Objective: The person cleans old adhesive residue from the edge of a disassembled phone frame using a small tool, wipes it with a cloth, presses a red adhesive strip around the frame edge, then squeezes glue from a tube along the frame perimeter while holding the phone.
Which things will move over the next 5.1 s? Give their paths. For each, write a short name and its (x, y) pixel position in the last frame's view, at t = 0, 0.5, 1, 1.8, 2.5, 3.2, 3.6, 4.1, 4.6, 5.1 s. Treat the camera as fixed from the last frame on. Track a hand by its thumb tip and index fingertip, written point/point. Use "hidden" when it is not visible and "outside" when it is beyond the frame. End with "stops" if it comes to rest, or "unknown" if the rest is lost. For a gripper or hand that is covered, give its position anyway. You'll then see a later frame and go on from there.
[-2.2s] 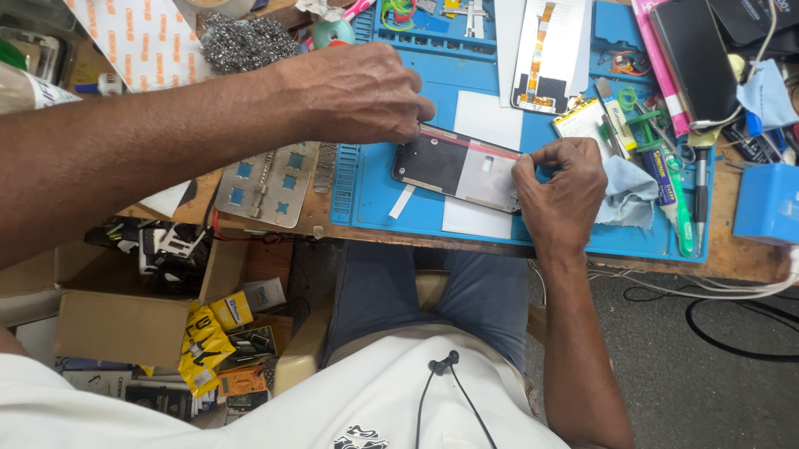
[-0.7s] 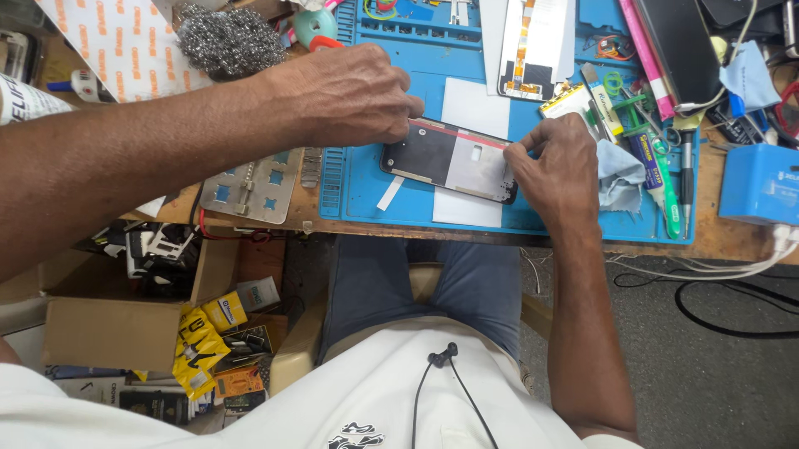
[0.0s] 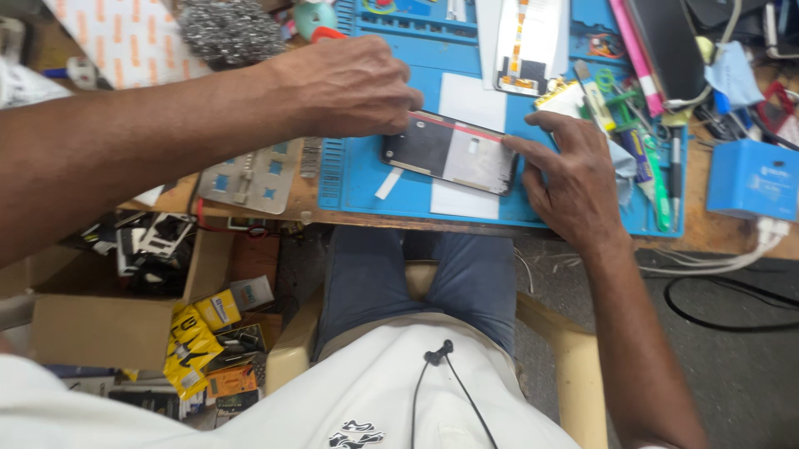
red adhesive tape roll: (331, 40) (340, 35) hidden hidden hidden hidden hidden hidden (365, 71) (372, 72)
small steel scissors: hidden hidden hidden hidden hidden (681, 128) (538, 301) (525, 274) (510, 243) (413, 134)
left hand: (378, 107)/(379, 104) (383, 105)/(385, 108) (384, 93)/(389, 96) (367, 74)/(371, 81) (375, 71)/(378, 79) (369, 91)/(380, 98) (372, 84)/(370, 93) (387, 81)/(386, 89) (390, 78)/(392, 85) (395, 67)/(390, 79)
right hand: (535, 168)/(510, 142) (465, 147)/(433, 122) (423, 151)/(402, 109) (657, 130)/(645, 106) (651, 127)/(651, 100) (682, 138)/(693, 102) (555, 312)/(538, 287) (508, 375)/(490, 353) (507, 273)/(515, 225) (420, 176)/(430, 144)

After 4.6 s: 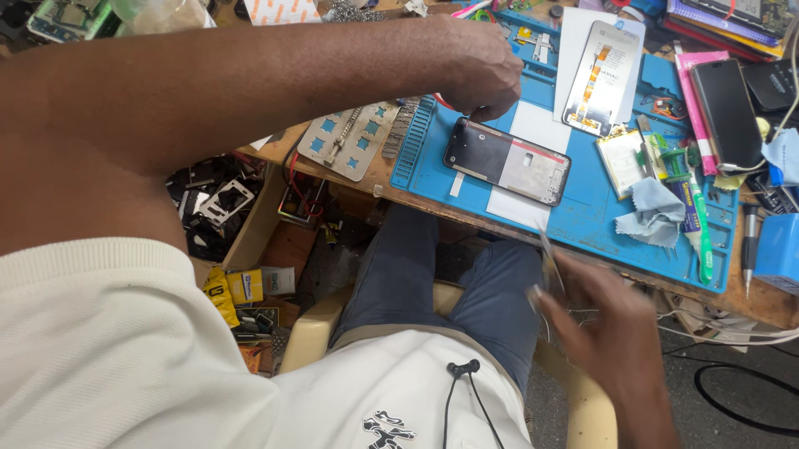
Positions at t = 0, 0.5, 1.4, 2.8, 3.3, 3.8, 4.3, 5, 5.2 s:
red adhesive tape roll: (447, 97) (453, 100) (455, 101) (455, 89) (475, 15) (478, 128) (487, 139) (441, 109) (429, 102)
small steel scissors: (549, 272) (477, 154) (478, 149) (475, 151) (465, 130) (602, 176) (600, 170) (596, 159) (596, 159)
left hand: (468, 107)/(467, 114) (474, 100)/(467, 108) (474, 99)/(471, 107) (475, 88)/(465, 91) (483, 63)/(496, 58) (494, 114)/(503, 92) (503, 146)/(521, 130) (461, 147)/(469, 143) (444, 148)/(450, 152)
right hand: (541, 301)/(557, 256) (478, 191)/(493, 166) (483, 185)/(489, 162) (486, 184)/(487, 159) (482, 169)/(489, 129) (602, 192)/(615, 164) (541, 142)/(525, 147) (553, 178)/(556, 183) (548, 188)/(556, 190)

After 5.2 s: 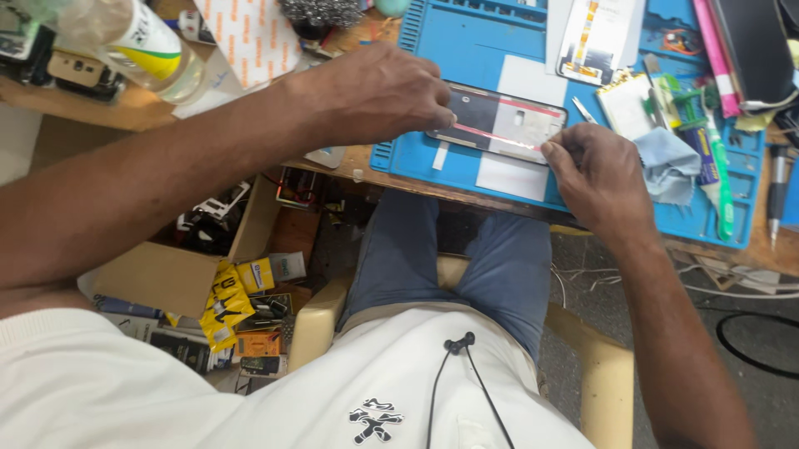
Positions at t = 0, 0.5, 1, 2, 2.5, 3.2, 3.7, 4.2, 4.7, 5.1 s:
red adhesive tape roll: (405, 67) (375, 51) (374, 56) (378, 62) (377, 65) (383, 60) hidden hidden hidden hidden
left hand: (427, 118)/(435, 121) (421, 120)/(405, 118) (421, 124)/(404, 122) (424, 125)/(410, 123) (403, 137)/(411, 136) (428, 127)/(416, 122) (426, 97)/(405, 89) (423, 89)/(401, 85) (416, 101)/(418, 95) (407, 103)/(420, 104)
right hand: (548, 148)/(557, 149) (548, 152)/(558, 153) (547, 155)/(558, 157) (543, 162)/(555, 159) (552, 161)/(569, 159) (529, 171)/(490, 145) (483, 163)/(439, 128) (513, 157)/(494, 138) (710, 137)/(704, 113) (737, 159)/(731, 141)

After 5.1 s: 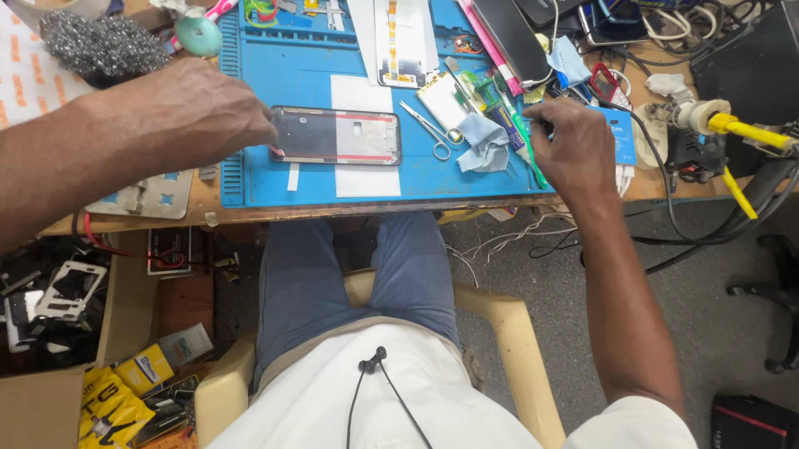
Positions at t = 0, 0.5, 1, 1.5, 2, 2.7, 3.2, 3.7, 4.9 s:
red adhesive tape roll: hidden hidden hidden (276, 114) (273, 114) (199, 92) (203, 269) (223, 249) (271, 163)
small steel scissors: (429, 130) (417, 122) (334, 183) (302, 176) (295, 170) (466, 155) (462, 159) (458, 164) (458, 164)
black and silver phone frame: (335, 137) (335, 137) (335, 137) (335, 137) (335, 137) (335, 137) (338, 138) (366, 134) (350, 148)
left hand: (247, 137)/(263, 135) (264, 113)/(259, 123) (295, 112)/(282, 116) (289, 102)/(290, 120) (291, 111)/(313, 122) (217, 88)/(244, 67) (195, 263)/(191, 219) (214, 238)/(210, 203) (292, 182)/(302, 159)
right hand: (531, 127)/(522, 115) (450, 139)/(430, 114) (357, 211)/(358, 173) (328, 202)/(333, 173) (320, 195)/(330, 175) (465, 169)/(466, 134) (337, 161)/(317, 87) (374, 96)/(373, 97) (343, 155)/(340, 163)

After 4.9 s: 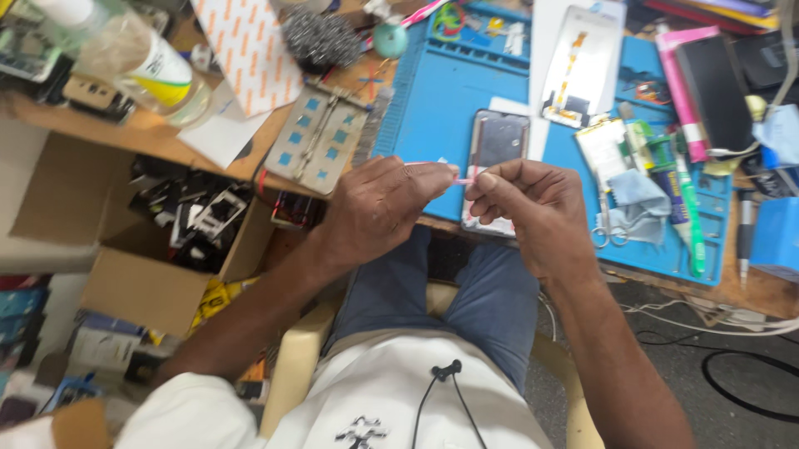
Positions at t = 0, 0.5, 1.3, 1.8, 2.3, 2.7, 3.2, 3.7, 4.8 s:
red adhesive tape roll: (422, 170) hidden hidden hidden hidden hidden hidden hidden (439, 126)
left hand: (432, 191)/(453, 174) (491, 115)/(492, 119) (499, 122)/(496, 120) (496, 123)/(500, 123) (494, 122)/(495, 123) (492, 125)/(496, 127) (493, 123)/(501, 125) (490, 125)/(492, 125) (483, 110)/(483, 101)
right hand: (487, 178)/(479, 184) (530, 129)/(535, 130) (521, 139)/(529, 143) (523, 141)/(532, 145) (523, 138)/(530, 142) (522, 140)/(531, 142) (519, 137)/(531, 142) (512, 138)/(537, 144) (530, 156)/(505, 127)

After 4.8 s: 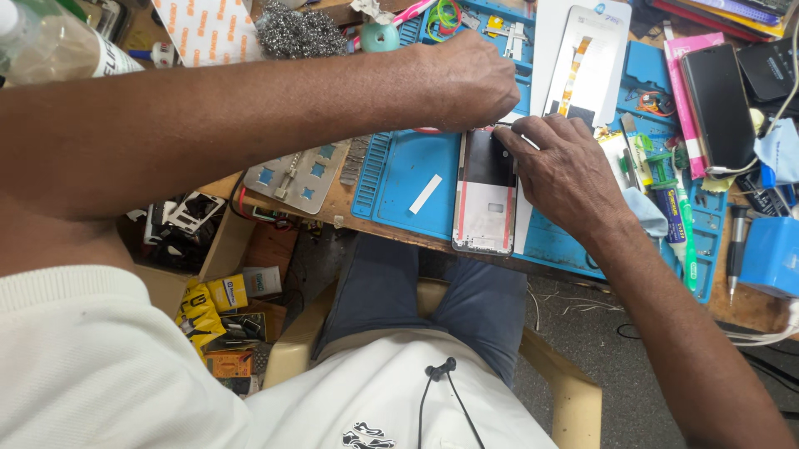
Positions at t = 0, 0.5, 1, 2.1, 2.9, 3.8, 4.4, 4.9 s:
red adhesive tape roll: (431, 125) (430, 116) (434, 104) (443, 119) hidden (445, 100) (451, 49) (446, 51)
small steel scissors: (592, 256) (592, 256) (592, 256) (621, 236) (485, 155) (486, 156) (544, 178) (594, 197)
left hand: (477, 109)/(477, 100) (470, 109)/(473, 94) (472, 87)/(475, 100) (487, 102)/(499, 101) (489, 106)/(501, 101) (488, 81)/(501, 81) (505, 12)/outside (485, 4)/outside
right hand: (526, 161)/(501, 130) (520, 155)/(483, 121) (632, 178)/(628, 158) (612, 253)/(624, 207) (498, 191)/(509, 177) (505, 192)/(505, 167) (516, 153)/(497, 125) (521, 154)/(491, 122)

